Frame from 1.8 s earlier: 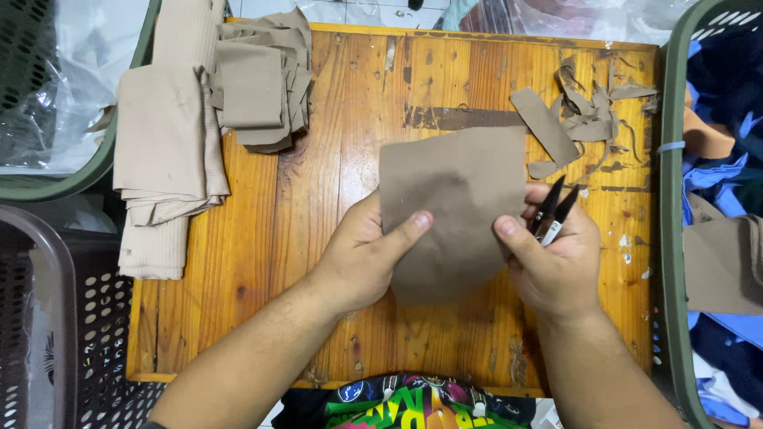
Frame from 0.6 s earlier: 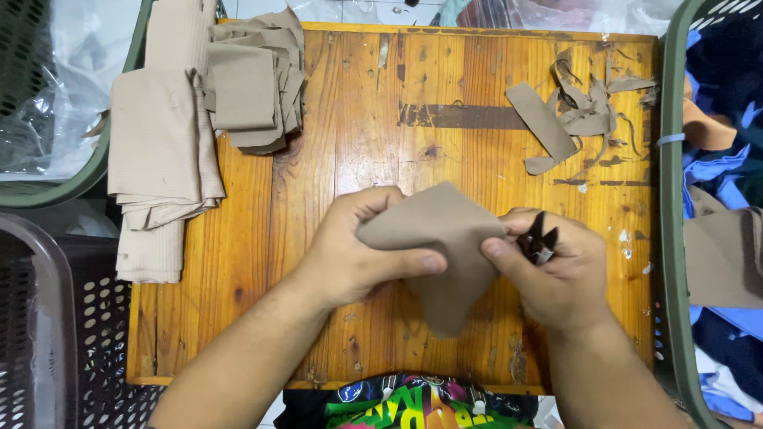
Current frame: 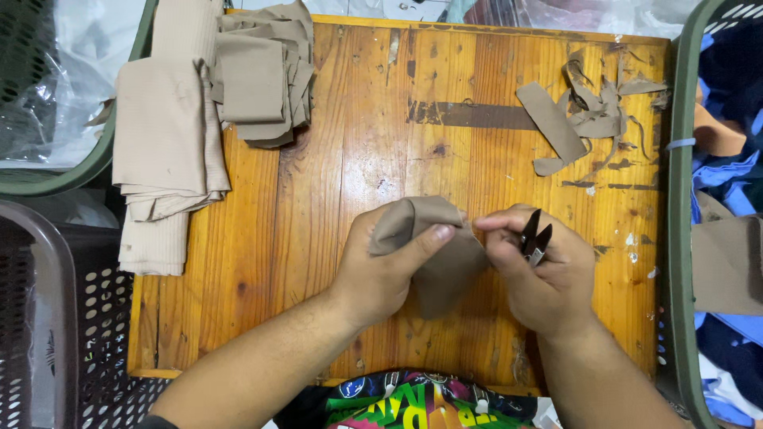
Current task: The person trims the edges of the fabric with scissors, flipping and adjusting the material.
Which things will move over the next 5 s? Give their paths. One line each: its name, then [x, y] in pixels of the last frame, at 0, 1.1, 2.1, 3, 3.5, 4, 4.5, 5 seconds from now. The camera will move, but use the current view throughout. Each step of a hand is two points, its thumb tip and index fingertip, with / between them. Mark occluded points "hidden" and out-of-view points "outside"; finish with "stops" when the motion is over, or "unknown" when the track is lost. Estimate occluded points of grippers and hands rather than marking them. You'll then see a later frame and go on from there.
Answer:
brown fabric piece: [432, 248] [400, 235] [407, 240] [408, 217] [400, 217] [403, 220] stops
black thread snips: [534, 241] [475, 250] [475, 253] [507, 214] [475, 243] [483, 243] stops
left hand: [453, 225]/[456, 223] [427, 222]/[429, 216] [433, 231]/[432, 223] [430, 219]/[376, 125] [432, 218]/[418, 170] [435, 224]/[416, 171] stops
right hand: [486, 232]/[482, 219] [459, 255]/[472, 232] [460, 258]/[477, 240] [504, 224]/[515, 205] [457, 245]/[471, 225] [463, 243]/[479, 221] [464, 248]/[480, 228] [465, 247]/[486, 225]

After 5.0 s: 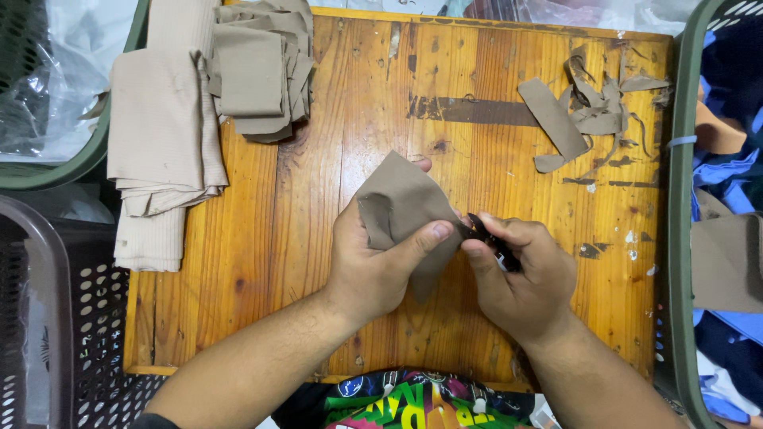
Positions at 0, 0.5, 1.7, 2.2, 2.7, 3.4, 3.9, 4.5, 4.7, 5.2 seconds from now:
brown fabric piece: [410, 217] [410, 220] [418, 223] [415, 217] [422, 225] [421, 224] [428, 223] [422, 233] stops
left hand: [441, 226]/[419, 167] [449, 231]/[429, 173] [451, 235]/[441, 223] [435, 219]/[434, 216] [443, 230]/[447, 231] [440, 230]/[444, 225] [442, 244]/[438, 219] [444, 237]/[401, 233] [441, 233]/[392, 236] [447, 244]/[403, 247]
right hand: [469, 244]/[490, 223] [469, 247]/[486, 229] [474, 242]/[484, 228] [488, 235]/[497, 220] [478, 240]/[489, 223] [473, 241]/[486, 226] [478, 248]/[493, 231] [470, 256]/[493, 237] [485, 251]/[503, 233] [467, 258]/[486, 238]

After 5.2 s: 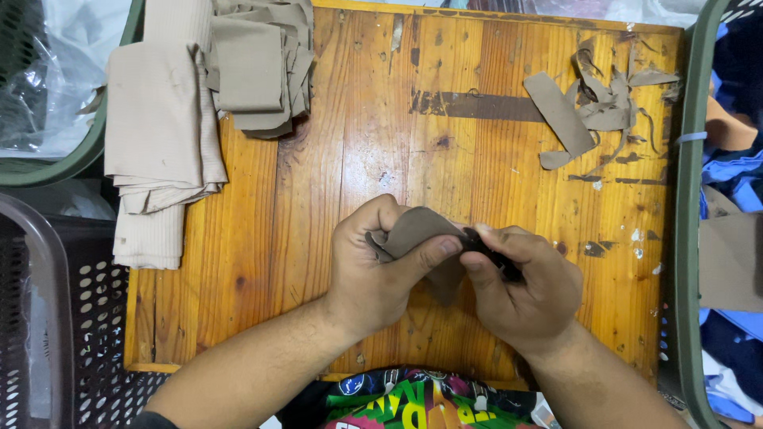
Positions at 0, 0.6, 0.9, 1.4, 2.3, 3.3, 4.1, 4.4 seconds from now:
left hand: [451, 246]/[406, 249] [451, 246]/[404, 248] [453, 246]/[406, 248] [451, 242]/[422, 210] [453, 239]/[451, 244] [455, 235]/[455, 248] [459, 240]/[460, 245] [464, 250]/[467, 250]

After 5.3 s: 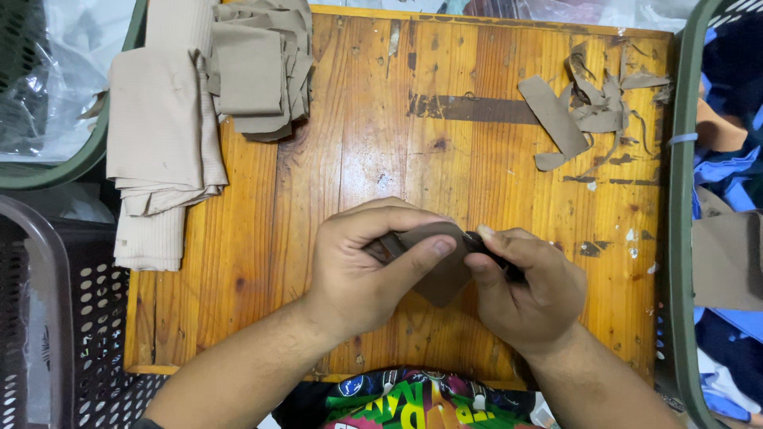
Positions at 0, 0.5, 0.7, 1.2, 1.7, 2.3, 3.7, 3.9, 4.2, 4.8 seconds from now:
brown fabric piece: [436, 265] [435, 270] [438, 275] [442, 278] [441, 273] [444, 275] [444, 273] [445, 277] stops
left hand: [451, 241]/[450, 223] [448, 240]/[451, 234] [454, 243]/[456, 234] [454, 249]/[459, 243] [445, 235]/[458, 244] [450, 237]/[464, 243] [448, 232]/[463, 237] stops

